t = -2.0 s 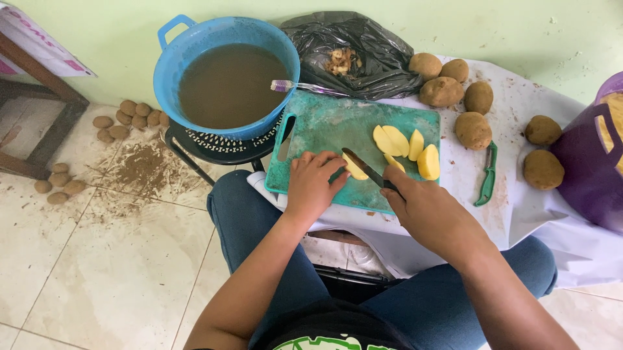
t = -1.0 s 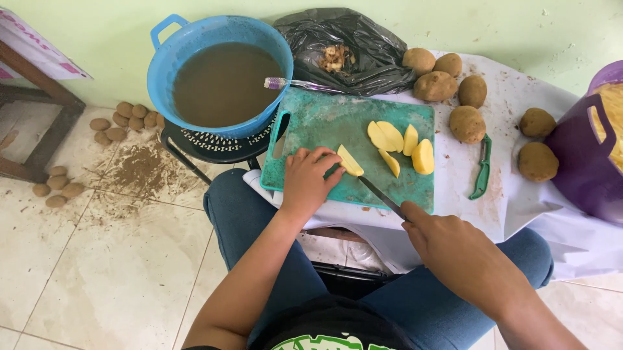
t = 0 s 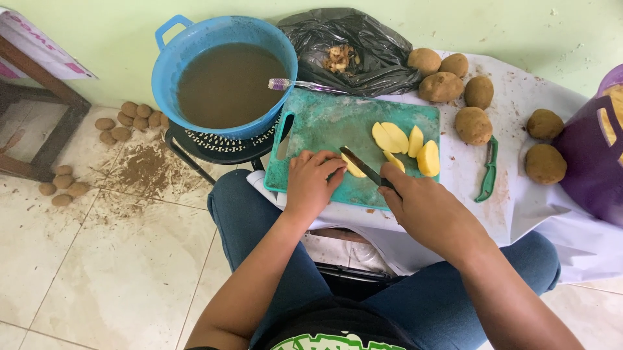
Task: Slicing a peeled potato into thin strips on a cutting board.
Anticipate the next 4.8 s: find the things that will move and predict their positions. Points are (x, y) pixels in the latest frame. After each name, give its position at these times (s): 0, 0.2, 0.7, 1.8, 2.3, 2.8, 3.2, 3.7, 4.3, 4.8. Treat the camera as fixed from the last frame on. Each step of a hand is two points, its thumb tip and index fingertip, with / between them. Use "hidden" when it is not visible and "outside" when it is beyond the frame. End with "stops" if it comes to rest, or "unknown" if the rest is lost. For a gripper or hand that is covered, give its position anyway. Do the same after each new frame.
black-handled kitchen knife: (376, 178) (375, 178) (376, 185) (374, 185) (378, 191) (381, 202) (403, 219) (379, 178) (383, 184) (392, 186)
left hand: (354, 182)/(345, 168) (341, 170)/(344, 164) (348, 165)/(346, 165) (349, 166)/(340, 176) (348, 167)/(343, 169) (349, 170)/(349, 174) (344, 172)/(345, 169) (349, 161)/(346, 157) (350, 155)/(343, 158) (346, 161)/(344, 159)
right hand: (389, 187)/(386, 180) (388, 188)/(385, 181) (390, 194)/(382, 185) (386, 198)/(380, 188) (394, 208)/(387, 194) (395, 218)/(388, 203) (418, 238)/(413, 227) (392, 191)/(387, 180) (396, 197)/(392, 189) (408, 199)/(402, 186)

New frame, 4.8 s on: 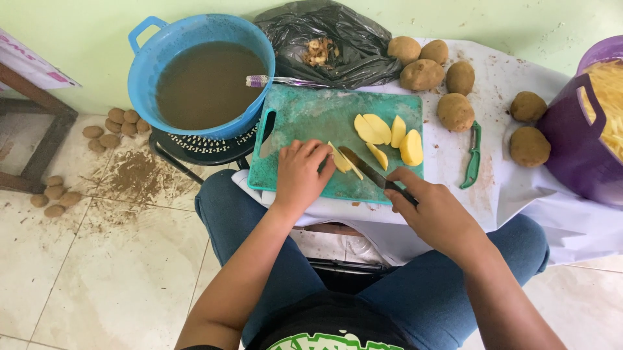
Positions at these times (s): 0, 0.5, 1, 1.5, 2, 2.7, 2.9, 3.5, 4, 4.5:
black-handled kitchen knife: (379, 180) (369, 175) (372, 175) (374, 170) (377, 182) (409, 194) (404, 194) (398, 204) (418, 211) (373, 205)
left hand: (333, 157)/(331, 156) (328, 157)/(332, 155) (334, 159)/(335, 155) (333, 159)/(334, 153) (332, 159)/(334, 155) (326, 160)/(318, 159) (336, 171)/(331, 162) (345, 174)/(338, 160) (338, 173)/(334, 163) (325, 164)/(327, 160)
right hand: (395, 193)/(389, 180) (382, 188)/(376, 175) (384, 187)/(380, 176) (388, 181)/(380, 167) (392, 198)/(387, 187) (420, 201)/(414, 196) (417, 195)/(409, 190) (411, 207)/(404, 199) (432, 221)/(425, 212) (386, 213)/(382, 207)

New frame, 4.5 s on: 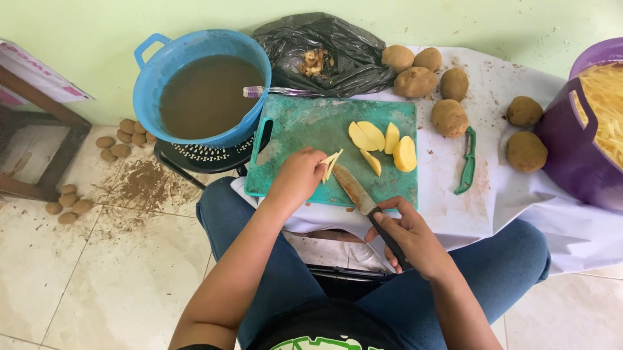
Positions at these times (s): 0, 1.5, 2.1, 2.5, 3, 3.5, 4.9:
black-handled kitchen knife: (369, 208) (387, 201) (378, 198) (374, 184) (389, 199) (402, 223) (370, 194)
peeled potato piece cut into strips: (330, 163) (523, 90) hidden hidden hidden hidden hidden
small peeled potato wedge: (372, 162) (372, 162) (372, 162) (372, 162) (372, 162) (371, 169) (331, 179)
left hand: (323, 168)/(326, 164) (521, 102)/(522, 87) outside outside (421, 69)/(423, 50) (361, 168)/(374, 157) (328, 188)/(331, 172)
right hand: (382, 215)/(379, 210) (393, 204)/(392, 193) (409, 215)/(407, 207) (417, 221)/(411, 223) (399, 214)/(392, 200) (417, 242)/(408, 231) (374, 209)/(373, 194)

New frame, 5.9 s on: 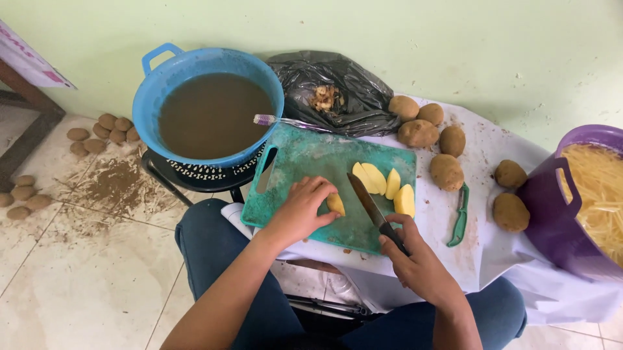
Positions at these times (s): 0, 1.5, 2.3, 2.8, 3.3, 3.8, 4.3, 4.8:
black-handled kitchen knife: (381, 224) (365, 221) (365, 224) (388, 227) (436, 237) (436, 240) (382, 234) (361, 209)
small peeled potato wedge: (335, 203) (342, 198) (343, 197) (340, 200) (348, 147) stops
flat peeled potato slice: (363, 179) (363, 179) (363, 179) (363, 179) (363, 179) (364, 180) (330, 193) (331, 194)
left hand: (337, 217)/(335, 195) (343, 209)/(337, 196) (343, 209)/(338, 194) (339, 210)/(343, 194) (349, 154)/(345, 144) (376, 193)/(354, 162) (331, 187)/(324, 179) (338, 210)/(328, 184)
right hand: (385, 239)/(384, 221) (371, 237)/(373, 226) (371, 239)/(372, 228) (398, 242)/(396, 232) (439, 251)/(442, 240) (439, 256)/(440, 243) (388, 251)/(388, 236) (371, 227)/(367, 207)

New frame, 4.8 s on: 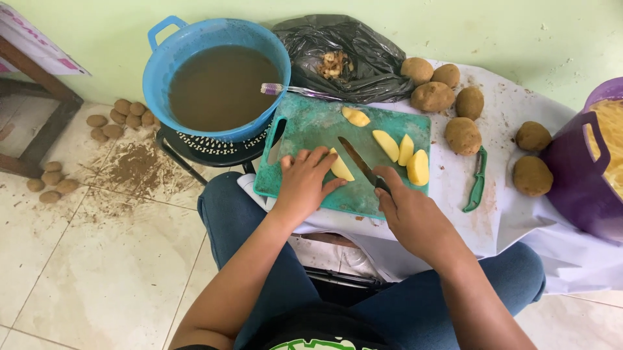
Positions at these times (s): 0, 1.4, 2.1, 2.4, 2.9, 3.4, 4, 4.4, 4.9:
black-handled kitchen knife: (371, 176) (361, 171) (378, 196) (395, 211) (366, 175) (365, 174) (365, 175) (371, 187) (399, 202)
right hand: (382, 193)/(377, 174) (379, 187)/(370, 178) (395, 225)/(391, 202) (415, 237)/(405, 216) (378, 187)/(373, 175) (377, 186)/(373, 174) (373, 184)/(370, 177) (393, 211)/(384, 196) (417, 224)/(402, 202)

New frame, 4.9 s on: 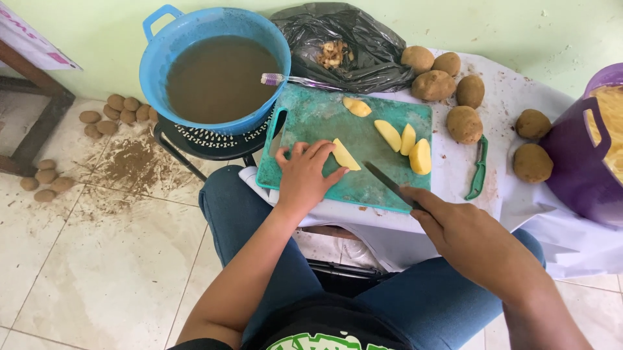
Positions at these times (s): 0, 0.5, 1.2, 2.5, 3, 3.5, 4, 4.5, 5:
black-handled kitchen knife: (401, 193) (367, 167) (364, 170) (366, 167) (365, 168) (363, 168) (363, 169) (394, 196) (366, 168)
right hand: (420, 216)/(404, 193) (379, 179)/(372, 166) (387, 196)/(377, 180) (378, 179)/(373, 166) (378, 181)/(371, 168) (377, 181)/(369, 170) (384, 189)/(373, 177) (418, 225)/(403, 199) (379, 180)/(373, 166)

